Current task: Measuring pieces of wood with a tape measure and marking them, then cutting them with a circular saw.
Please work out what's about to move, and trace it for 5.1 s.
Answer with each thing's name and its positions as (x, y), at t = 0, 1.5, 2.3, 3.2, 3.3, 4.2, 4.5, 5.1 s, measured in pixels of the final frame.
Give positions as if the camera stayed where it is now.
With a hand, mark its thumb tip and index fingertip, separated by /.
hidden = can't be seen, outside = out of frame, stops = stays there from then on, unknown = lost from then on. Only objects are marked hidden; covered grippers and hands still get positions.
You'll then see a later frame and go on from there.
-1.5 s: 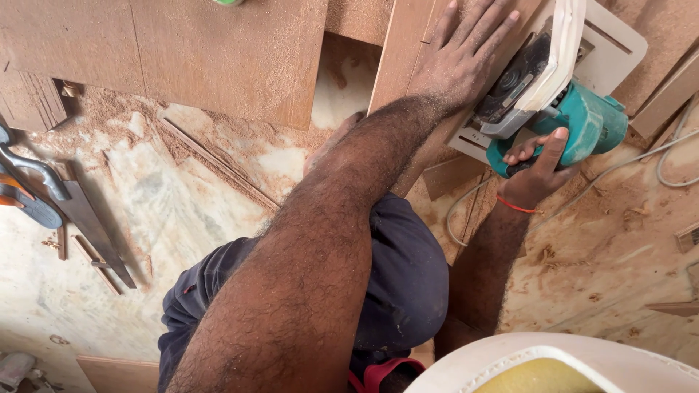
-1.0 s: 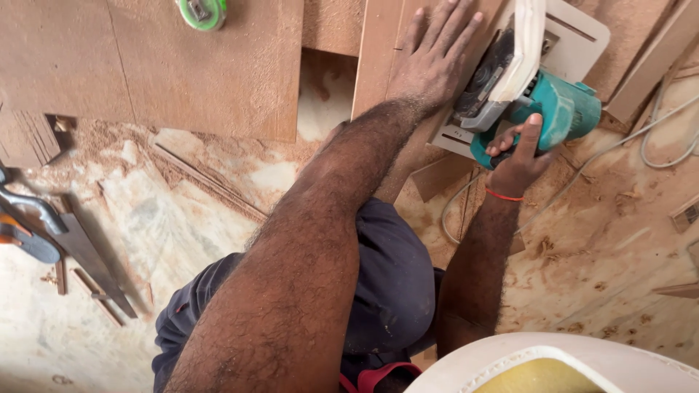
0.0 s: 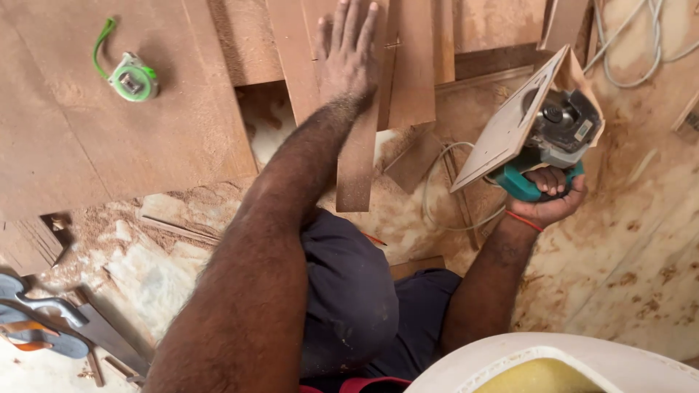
teal circular saw with white base plate: (535, 131) (536, 175) stops
long narrow wooden strip: (363, 126) (369, 130) hidden (396, 64) (396, 66) (385, 121) stops
left hand: (350, 54)/(373, 0) (379, 48)/(385, 14) unknown
right hand: (586, 178)/(567, 184) (527, 213)/(515, 197) (485, 213)/(474, 206) (417, 137)/(436, 132) (418, 137)/(436, 134) (393, 150)/(404, 135) (391, 150)/(399, 133) (392, 150)/(397, 135)

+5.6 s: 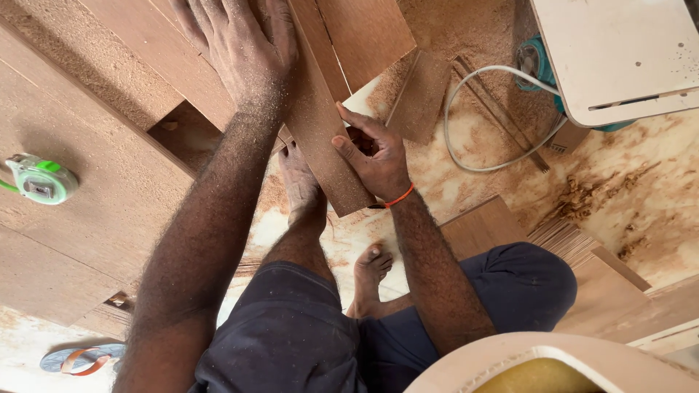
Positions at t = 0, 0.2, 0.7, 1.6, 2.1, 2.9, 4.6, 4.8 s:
teal circular saw with white base plate: (612, 57) (612, 57) (612, 57) (612, 57) (612, 57) (612, 57) (409, 127) (397, 114)
long narrow wooden strip: (311, 104) (311, 105) (309, 104) (312, 101) (312, 104) (316, 101) (301, 115) (313, 120)
left hand: outside outside outside outside outside outside outside (260, 12)/outside
right hand: (335, 143)/(339, 111) (335, 143)/(338, 112) (337, 143)/(340, 110) (336, 142)/(341, 108) (337, 141)/(342, 107) (341, 142)/(346, 107) (431, 211)/(436, 197) (415, 207)/(421, 181)

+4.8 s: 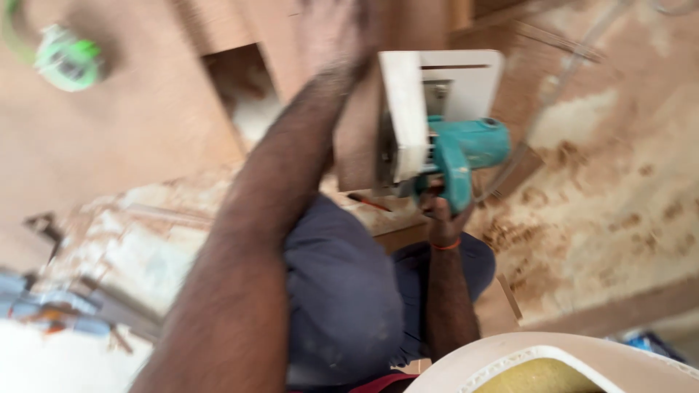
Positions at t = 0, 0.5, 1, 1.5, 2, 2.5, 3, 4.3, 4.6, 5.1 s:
teal circular saw with white base plate: (437, 126) (408, 114) (409, 105) (415, 83) (398, 24) (400, 8) outside (523, 156) (519, 157) (551, 181)
long narrow wooden strip: (360, 109) (352, 111) (344, 114) (341, 104) (326, 103) (325, 98) (320, 99) (357, 111) (361, 114) (374, 109)
right hand: (438, 197)/(439, 182) (430, 184)/(423, 176) (436, 171)/(427, 166) (443, 144)/(429, 146) (435, 73)/(422, 84) (439, 37)/(421, 59) (440, 20)/(424, 45) (499, 193)/(507, 190) (481, 199)/(485, 180) (382, 151)/(384, 142)

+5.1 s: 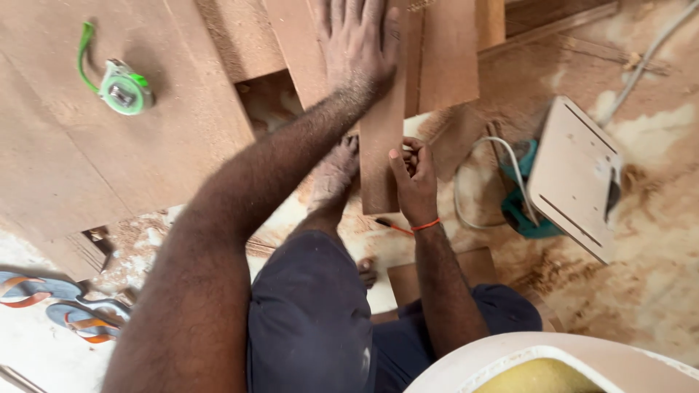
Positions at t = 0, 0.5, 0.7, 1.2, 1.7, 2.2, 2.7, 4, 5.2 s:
long narrow wooden strip: (384, 109) (522, 23) (583, 18) (599, 68) outside (459, 74) stops
green tape measure: (126, 91) (126, 91) (126, 91) (126, 91) (126, 91) (63, 70) (193, 80) (305, 149) (310, 153)
orange pen with black cap: (394, 227) (394, 227) (394, 227) (394, 227) (394, 227) (394, 227) (394, 227) (394, 227) (382, 220)
left hand: (392, 10)/outside outside (354, 69)/outside (366, 94)/(382, 20) outside (106, 59)/(77, 36) (208, 94)/(169, 44) (306, 140)/(299, 131) (309, 144)/(301, 138)
right hand: (397, 153)/(401, 146) (491, 154)/(476, 163) (522, 148)/(495, 141) (514, 164)/(507, 143) (469, 119)/(479, 126) (477, 32)/outside (303, 214)/(290, 205) (465, 30)/(482, 24) (387, 227)/(390, 223)

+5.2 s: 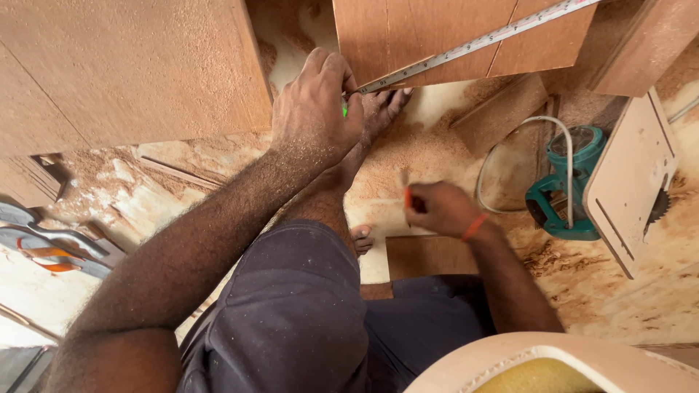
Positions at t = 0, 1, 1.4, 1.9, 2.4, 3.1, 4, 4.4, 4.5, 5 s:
green tape measure: (344, 106) (343, 104) (344, 105) (343, 105) (343, 104) (342, 104) outside hidden hidden hidden
orange pen with black cap: (408, 200) (482, 94) (477, 94) (476, 95) (477, 93) (476, 93) (487, 83) stops
left hand: (349, 97)/(342, 87) (350, 95)/(342, 85) (349, 94)/(343, 85) (350, 96)/(343, 86) (350, 96)/(342, 86) (348, 95)/(342, 86) outside outside stops
right hand: (412, 209)/(416, 205) (439, 84)/(428, 83) (438, 85)/(424, 82) (439, 86)/(424, 83) (437, 86)/(425, 84) (437, 84)/(424, 83) (442, 78)/(434, 83) stops

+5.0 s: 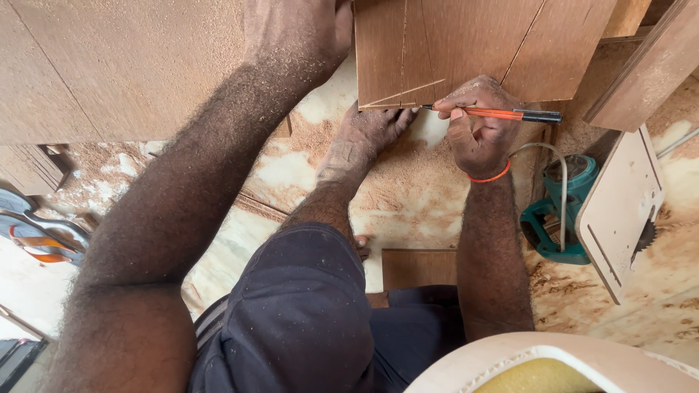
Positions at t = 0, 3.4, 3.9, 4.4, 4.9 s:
orange pen with black cap: (494, 112) hidden hidden hidden (440, 197)
left hand: (345, 4)/(342, 4) (335, 12)/(330, 19) (334, 12)/(331, 16) (335, 12)/(332, 16) outside

